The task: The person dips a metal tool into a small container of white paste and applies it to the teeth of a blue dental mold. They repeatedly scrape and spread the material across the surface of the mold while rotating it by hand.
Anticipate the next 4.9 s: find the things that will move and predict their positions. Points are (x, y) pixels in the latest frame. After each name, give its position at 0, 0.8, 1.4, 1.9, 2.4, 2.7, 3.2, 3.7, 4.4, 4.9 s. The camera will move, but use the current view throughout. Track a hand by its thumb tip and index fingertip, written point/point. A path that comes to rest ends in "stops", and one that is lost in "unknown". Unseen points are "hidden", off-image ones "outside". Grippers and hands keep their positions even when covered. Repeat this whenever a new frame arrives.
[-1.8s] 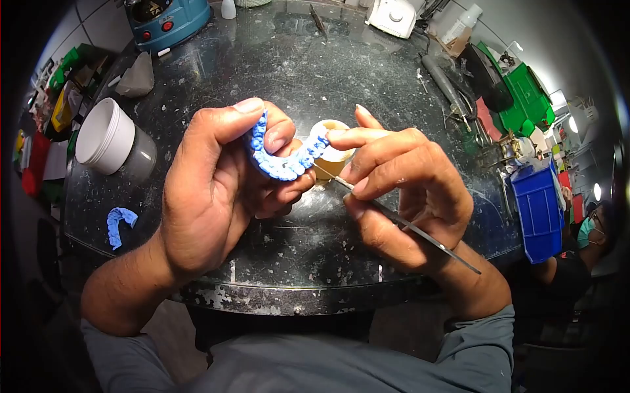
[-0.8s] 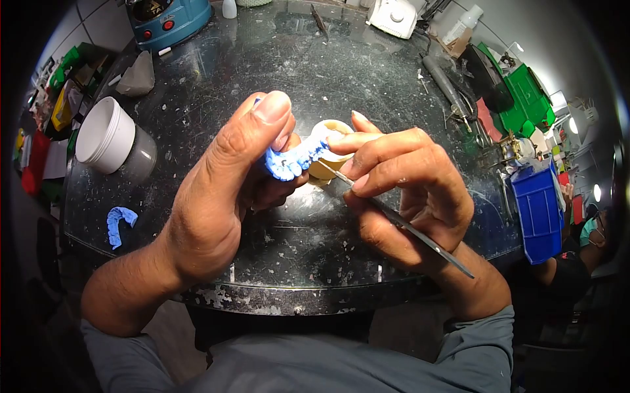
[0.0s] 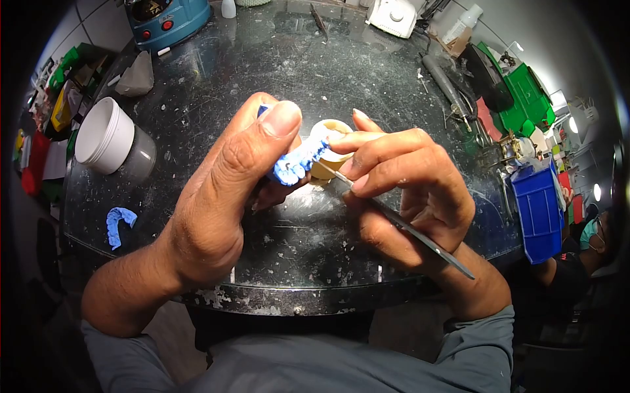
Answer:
blue dental mold: (293, 166) (305, 185) (316, 160) (319, 162) (310, 148) (285, 113) (275, 101) (281, 96) (294, 99) (300, 112)
metal scalpel: (396, 219) (402, 191) (405, 193) (416, 192) (421, 168) (420, 159) (419, 123) (416, 125) (413, 119) (418, 157)
left hand: (265, 95)/(285, 144) (278, 89)/(303, 170) (296, 113)/(323, 127) (298, 123)/(321, 132) (286, 116)/(312, 119) (248, 81)/(289, 94) (239, 68)/(276, 89) (254, 73)/(282, 75) (263, 86)/(287, 67) (271, 99)/(291, 75)
right hand: (360, 204)/(361, 185) (350, 199)/(335, 163) (344, 196)/(346, 161) (342, 200)/(365, 163) (445, 175)/(425, 90) (387, 153)/(400, 119) (385, 112)/(363, 121) (376, 117)/(358, 122) (412, 128)/(395, 98) (386, 150)/(390, 125)

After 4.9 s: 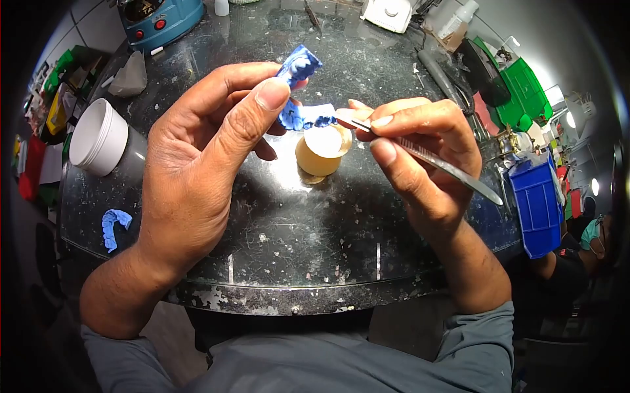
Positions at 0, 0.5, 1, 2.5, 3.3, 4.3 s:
blue dental mold: (293, 108) (297, 113) (302, 119) (304, 122) (309, 124) (317, 122)
metal scalpel: (416, 152) (411, 155) (413, 159) (424, 167) (427, 172) (417, 176)
left hand: (263, 95)/(284, 70) (267, 99)/(288, 75) (274, 105)/(294, 79) (272, 110)/(292, 86) (281, 113)/(296, 88) (298, 120)/(304, 90)
right hand: (383, 145)/(386, 120) (376, 152)/(382, 128) (377, 155)/(384, 133) (384, 155)/(393, 135) (381, 153)/(386, 133) (376, 166)/(378, 145)

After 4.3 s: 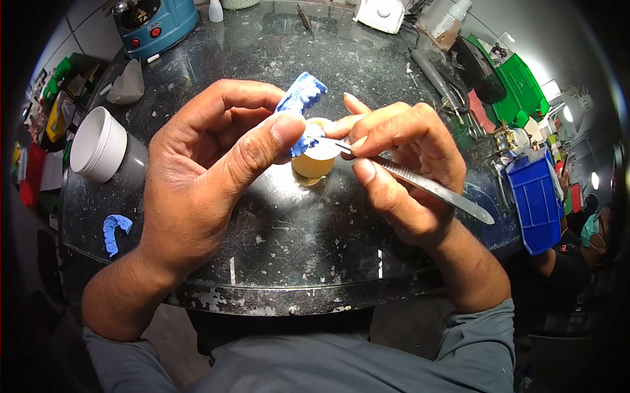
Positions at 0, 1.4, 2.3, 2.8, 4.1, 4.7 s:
blue dental mold: (304, 126) (302, 130) (295, 134) (294, 135) (306, 130) (308, 130)
metal scalpel: (406, 175) (417, 171) (417, 171) (420, 171) (417, 169) (413, 177)
left hand: (284, 125)/(291, 95) (274, 121)/(286, 95) (273, 124)/(281, 95) (267, 124)/(283, 92) (283, 138)/(294, 99) (289, 135)/(295, 106)
right hand: (365, 166)/(365, 145) (373, 151)/(378, 132) (372, 158)/(377, 139) (374, 157)/(377, 139) (371, 156)/(373, 138) (365, 166)/(365, 145)

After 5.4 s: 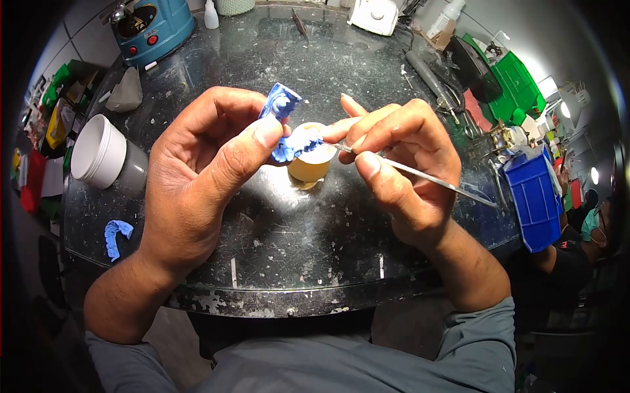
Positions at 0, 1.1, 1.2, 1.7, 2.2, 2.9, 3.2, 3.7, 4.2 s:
blue dental mold: (285, 142) (286, 152) (287, 153) (289, 155) (289, 141) (286, 140) (288, 143) (280, 143) (285, 144)
metal scalpel: (411, 171) (392, 165) (397, 163) (413, 158) (416, 143) (397, 184) (399, 187) (399, 190) (402, 191)
left hand: (262, 129)/(275, 110) (263, 124)/(286, 115) (265, 123)/(288, 114) (266, 130)/(285, 115) (262, 133)/(274, 105) (260, 130)/(272, 101) (260, 133)/(270, 107) (247, 116)/(264, 109) (251, 121)/(264, 109)
right hand: (362, 162)/(367, 144) (338, 176)/(343, 162) (335, 178)/(356, 160) (336, 179)/(373, 148) (399, 130)/(380, 88) (355, 168)/(368, 147) (359, 166)/(372, 147) (364, 162)/(375, 148) (367, 162)/(382, 146)

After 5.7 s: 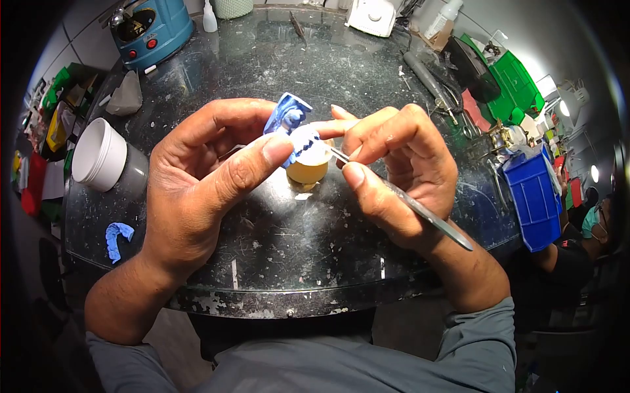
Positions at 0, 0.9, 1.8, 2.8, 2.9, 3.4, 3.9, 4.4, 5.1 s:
blue dental mold: (295, 140) (277, 153) (267, 106) (268, 118) (266, 119) (281, 158) (271, 164) (272, 162) (269, 156)
metal scalpel: (396, 193) (387, 176) (391, 119) (398, 111) (402, 104) (404, 145) (400, 182) stops
left hand: (275, 154)/(281, 112) (251, 124)/(274, 110) (247, 123)/(258, 98) (261, 150)/(270, 86) (261, 152)/(270, 85) (239, 146)/(294, 107) (222, 113)/(308, 120) (220, 108)/(304, 120) (216, 94)/(300, 120)
right hand: (346, 171)/(358, 154) (346, 175)/(347, 160) (368, 101)/(346, 123) (421, 94)/(386, 98) (424, 91)/(393, 89) (379, 148)/(382, 111) (367, 174)/(386, 147) (364, 176)/(385, 147) (358, 173)/(380, 144)

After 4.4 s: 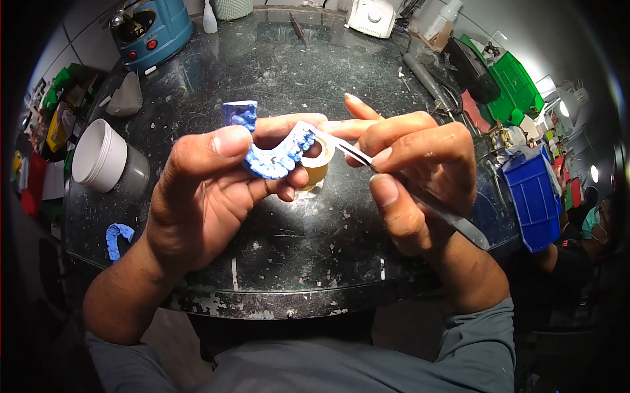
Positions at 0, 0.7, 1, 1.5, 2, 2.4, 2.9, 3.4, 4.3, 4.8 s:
blue dental mold: (272, 163) (269, 158) (269, 156) (275, 159) (284, 158) (289, 158) (292, 157) (273, 148) (272, 172) (266, 181)
metal scalpel: (402, 184) (401, 183) (402, 185) (407, 184) (407, 182) (404, 184) (403, 184) (416, 172) (424, 147) (368, 181)
left hand: (220, 110)/(303, 122) (216, 96)/(300, 122) (214, 90)/(303, 121) (220, 93)/(299, 121) (256, 141)/(300, 117) (277, 155)/(305, 114) (283, 156)/(305, 114) (223, 94)/(303, 112) (243, 110)/(304, 109) (252, 120)/(305, 123)
right hand: (364, 177)/(384, 149) (358, 174)/(379, 146) (365, 175)/(388, 151) (373, 176)/(394, 151) (376, 179)/(397, 150) (369, 175)/(389, 152) (368, 172)/(386, 148) (391, 163)/(400, 138) (362, 181)/(381, 137) (341, 178)/(355, 153)

